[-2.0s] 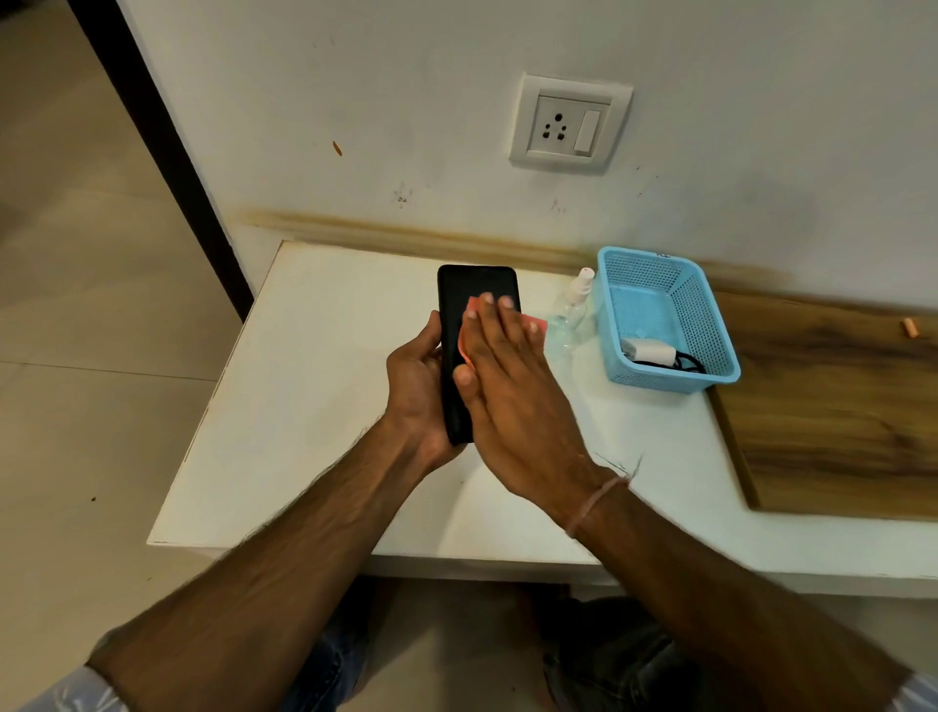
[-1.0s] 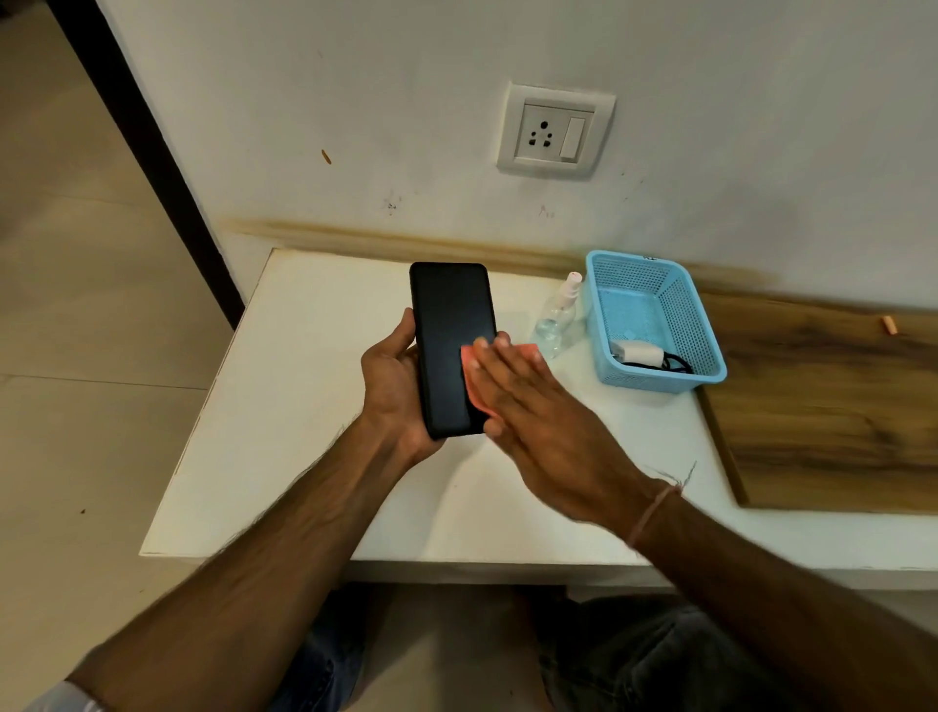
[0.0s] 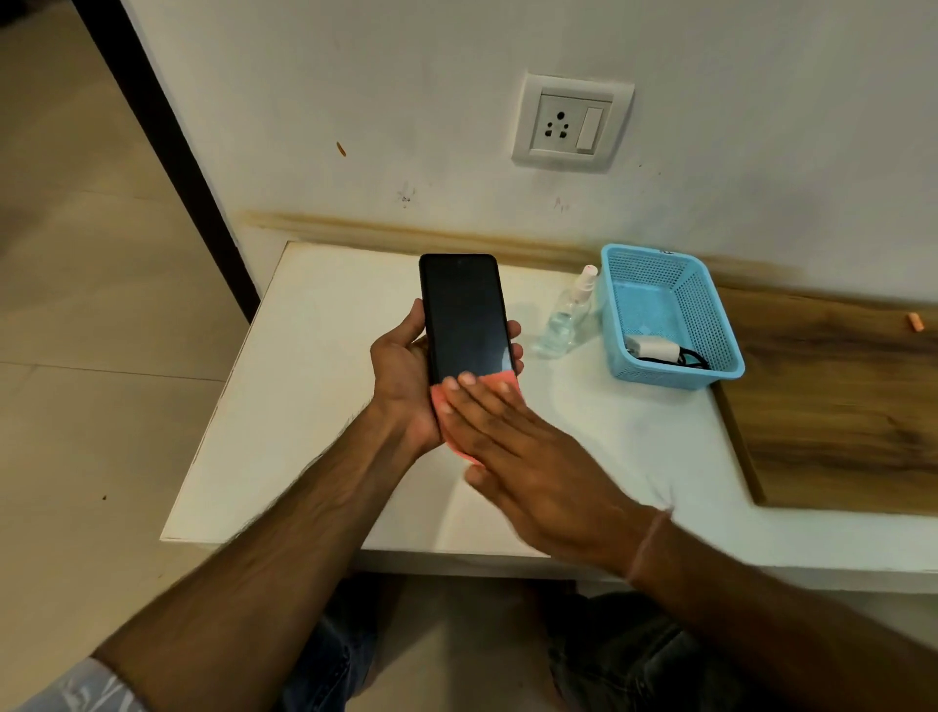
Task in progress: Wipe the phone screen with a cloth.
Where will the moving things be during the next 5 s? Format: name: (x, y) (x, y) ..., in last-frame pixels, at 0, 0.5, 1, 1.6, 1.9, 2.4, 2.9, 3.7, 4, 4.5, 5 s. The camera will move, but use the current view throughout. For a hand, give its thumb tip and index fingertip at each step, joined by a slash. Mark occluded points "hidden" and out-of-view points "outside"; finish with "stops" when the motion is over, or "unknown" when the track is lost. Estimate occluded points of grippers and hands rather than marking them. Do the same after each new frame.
black smartphone: (469, 341) (480, 342) (486, 348) (487, 353) (491, 349) (496, 349) (488, 348) (496, 351) (501, 354) stops
small pink-orange cloth: (476, 411) (478, 382) (481, 340) (478, 341) (531, 331) (536, 336) (496, 360) (527, 297) (525, 296) (514, 316) (513, 351)
left hand: (428, 305)/(497, 323) (439, 310)/(505, 330) (450, 310)/(510, 326) (452, 315)/(508, 326) (458, 312)/(510, 327) (461, 311)/(514, 332) (455, 313)/(513, 332) (460, 312)/(513, 332) (465, 313)/(517, 339) (467, 319)/(519, 341) (463, 321)/(521, 335)
right hand: (468, 458)/(449, 396) (463, 434)/(452, 371) (454, 375)/(452, 319) (450, 378)/(449, 320) (516, 352)/(511, 300) (523, 372)/(517, 316) (489, 392)/(477, 336) (499, 342)/(497, 290) (510, 325)/(509, 271) (512, 334)/(501, 284) (491, 380)/(489, 322)

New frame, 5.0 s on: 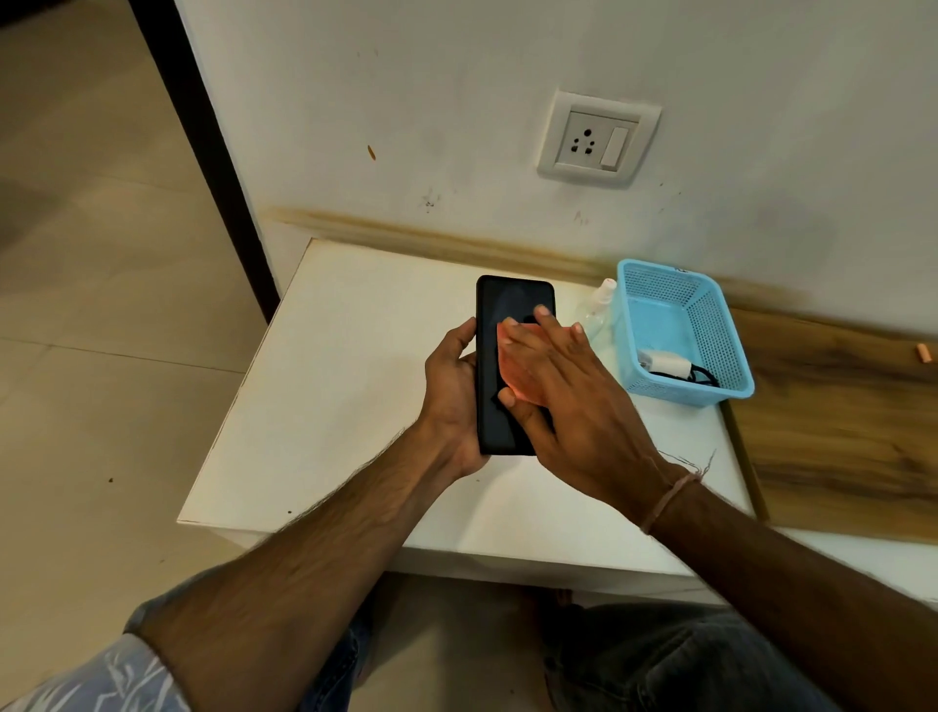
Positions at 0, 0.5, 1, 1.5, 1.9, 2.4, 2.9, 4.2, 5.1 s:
small pink-orange cloth: (533, 358) (528, 334) (549, 285) (505, 313) (514, 288) (498, 287) (515, 284) (519, 278) (509, 276)
left hand: (484, 326)/(540, 343) (472, 312)/(539, 338) (485, 314)/(552, 340) (493, 312)/(552, 346) (492, 315)/(546, 346) (488, 310)/(543, 340) (485, 322)/(549, 349) (478, 323)/(535, 340) (471, 323)/(524, 342)
right hand: (511, 385)/(512, 328) (538, 337)/(526, 320) (565, 298)/(542, 283) (525, 315)/(509, 304) (517, 304)/(501, 296) (508, 304)/(493, 296) (528, 290)/(512, 284) (534, 282)/(513, 273) (520, 285)/(499, 273)

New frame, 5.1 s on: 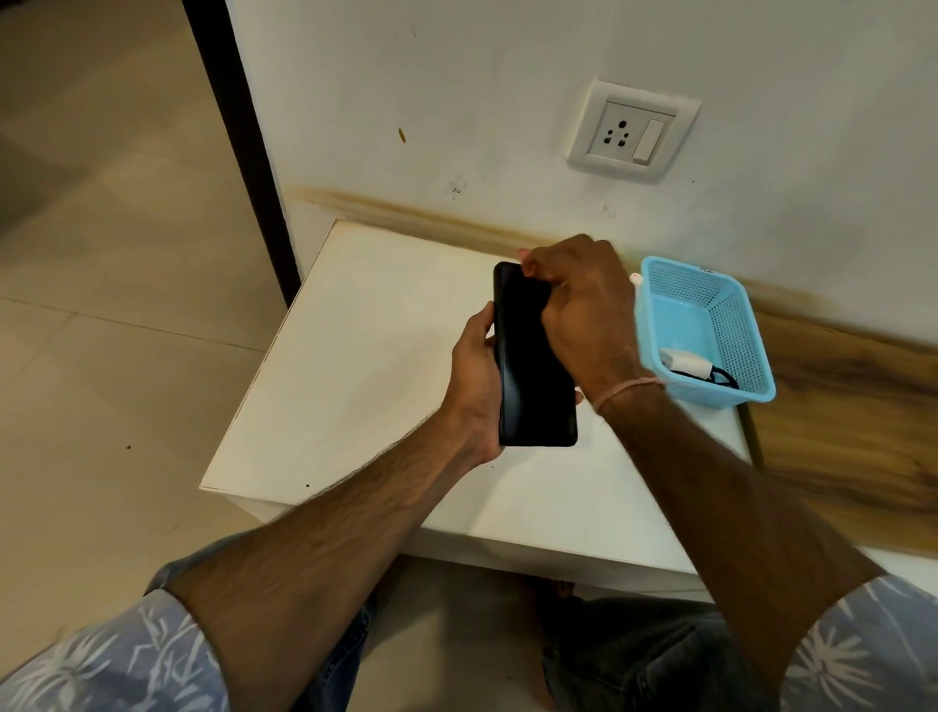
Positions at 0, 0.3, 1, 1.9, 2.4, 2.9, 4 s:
small pink-orange cloth: (538, 264) (537, 263) (520, 282) (512, 295) (521, 288) (504, 337) (490, 350)
left hand: (497, 310)/(550, 331) (498, 311)/(551, 333) (507, 312)/(555, 337) (517, 311)/(563, 347) (519, 313)/(569, 347) (522, 315)/(568, 344) (501, 315)/(549, 351)
right hand: (549, 273)/(528, 260) (543, 272)/(525, 259) (525, 294)/(518, 286) (529, 317)/(505, 308) (546, 322)/(512, 307) (545, 362)/(504, 368) (513, 385)/(479, 381)

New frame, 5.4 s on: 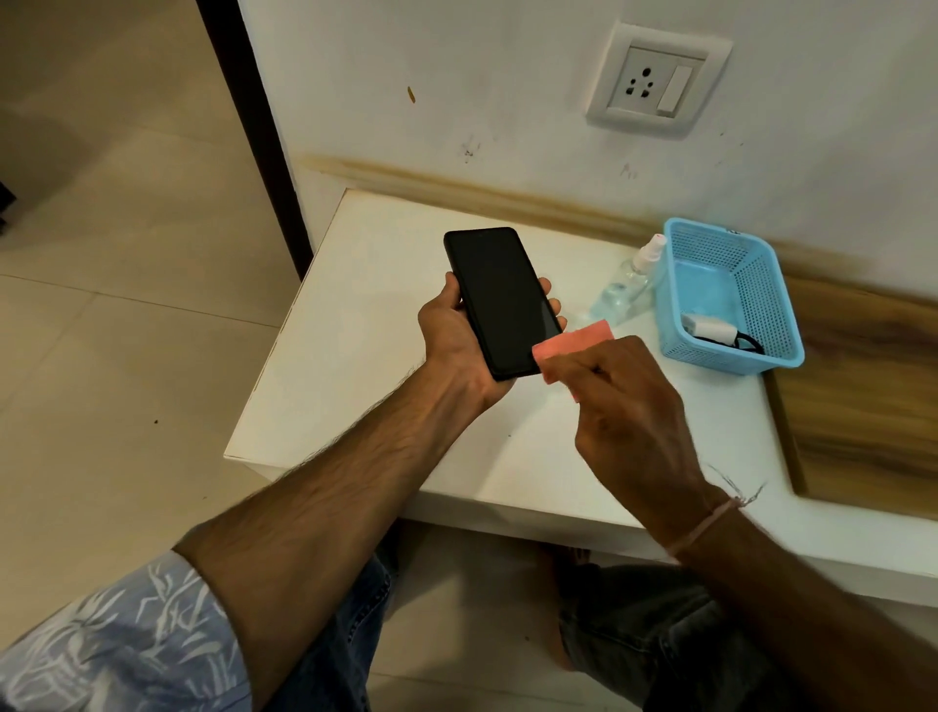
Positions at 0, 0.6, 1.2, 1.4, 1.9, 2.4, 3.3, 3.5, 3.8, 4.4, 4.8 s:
black smartphone: (504, 301) (512, 302) (533, 309) (539, 305) (555, 314) (549, 309) (545, 311) (537, 306) (542, 312) (556, 322) (554, 319)
small pink-orange cloth: (572, 352) (565, 361) (586, 326) (584, 339) (595, 269) (582, 235) (556, 233) (525, 292) (530, 243) (555, 269) (554, 265)
left hand: (464, 275)/(538, 273) (469, 279)/(541, 276) (485, 275)/(557, 285) (489, 275)/(558, 286) (502, 275)/(569, 289) (503, 268)/(576, 281) (509, 267)/(564, 278) (500, 270)/(554, 281) (509, 272)/(560, 281) (525, 280)/(577, 297) (520, 277)/(571, 294)
right hand: (574, 400)/(559, 363) (576, 411)/(564, 373) (589, 359)/(578, 337) (597, 345)/(584, 326) (620, 281)/(584, 260) (614, 256)/(573, 231) (564, 246)/(544, 236) (545, 300)/(516, 298) (540, 261)/(520, 257) (581, 264)/(553, 257) (577, 269)/(552, 263)

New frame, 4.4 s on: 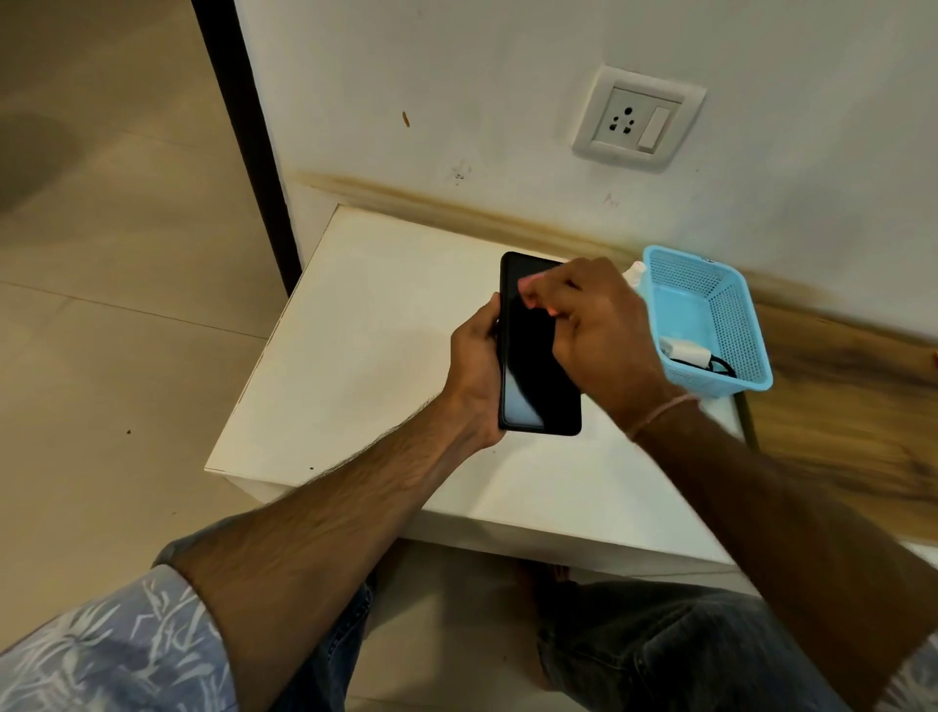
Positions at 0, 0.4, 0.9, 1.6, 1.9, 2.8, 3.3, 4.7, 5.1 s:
black smartphone: (539, 342) (537, 339) (527, 338) (533, 340) (530, 336) (522, 334) (511, 328) stops
small pink-orange cloth: (539, 291) (539, 288) (525, 311) (547, 299) (550, 303) (538, 330) (502, 387) (549, 362) (534, 365)
left hand: (510, 300)/(560, 318) (505, 298)/(554, 316) (496, 296)/(544, 316) (498, 299)/(546, 318) (494, 297)/(545, 315) (488, 293)/(544, 314) (480, 288)/(537, 313) (477, 288)/(543, 305) (475, 285)/(541, 302)
right hand: (564, 288)/(537, 280) (560, 292)/(536, 285) (539, 315)/(518, 315) (554, 308)/(533, 311) (567, 306)/(547, 306) (537, 353)/(522, 345) (512, 413)/(492, 396) (552, 380)/(544, 357) (536, 392)/(533, 362)

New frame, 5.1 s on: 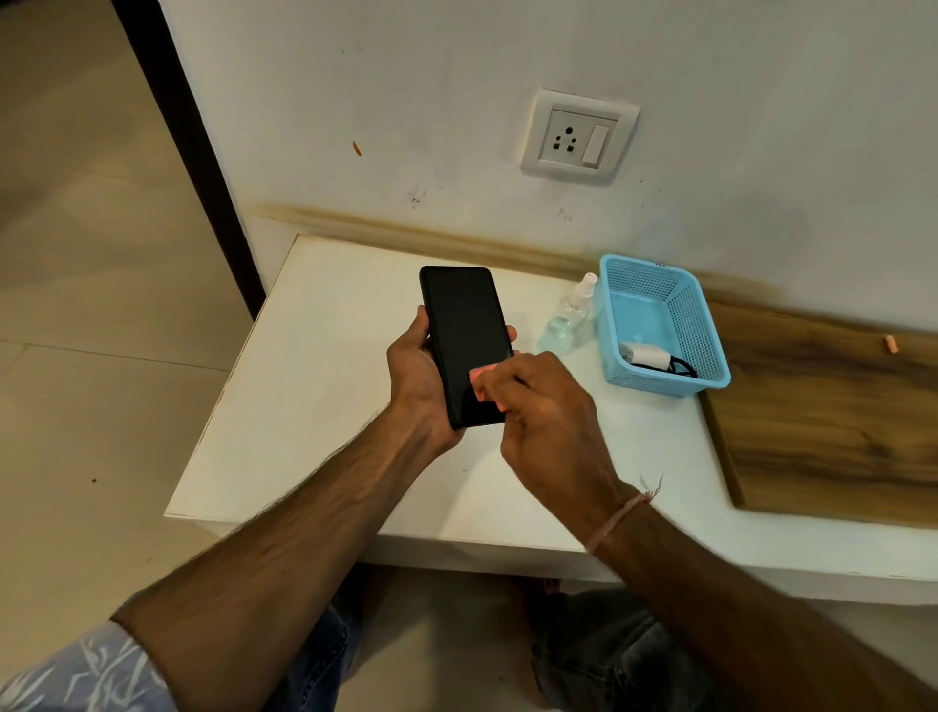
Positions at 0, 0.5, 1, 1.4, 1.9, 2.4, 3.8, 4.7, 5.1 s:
small pink-orange cloth: (492, 383) (478, 403) (493, 396) (500, 398) (519, 391) (478, 414) (514, 375) (473, 399) (480, 386)
left hand: (430, 307)/(498, 319) (433, 310)/(498, 321) (433, 313)/(499, 322) (432, 311)/(499, 321) (429, 312)/(496, 322) (434, 314)/(498, 324) (438, 311)/(500, 321) (445, 314)/(506, 333) (443, 317)/(506, 338)
right hand: (496, 409)/(491, 380) (478, 443)/(470, 410) (501, 420)/(488, 398) (511, 418)/(497, 395) (513, 422)/(507, 390) (478, 465)/(475, 423) (516, 399)/(513, 374) (486, 411)/(472, 397) (485, 393)/(479, 383)

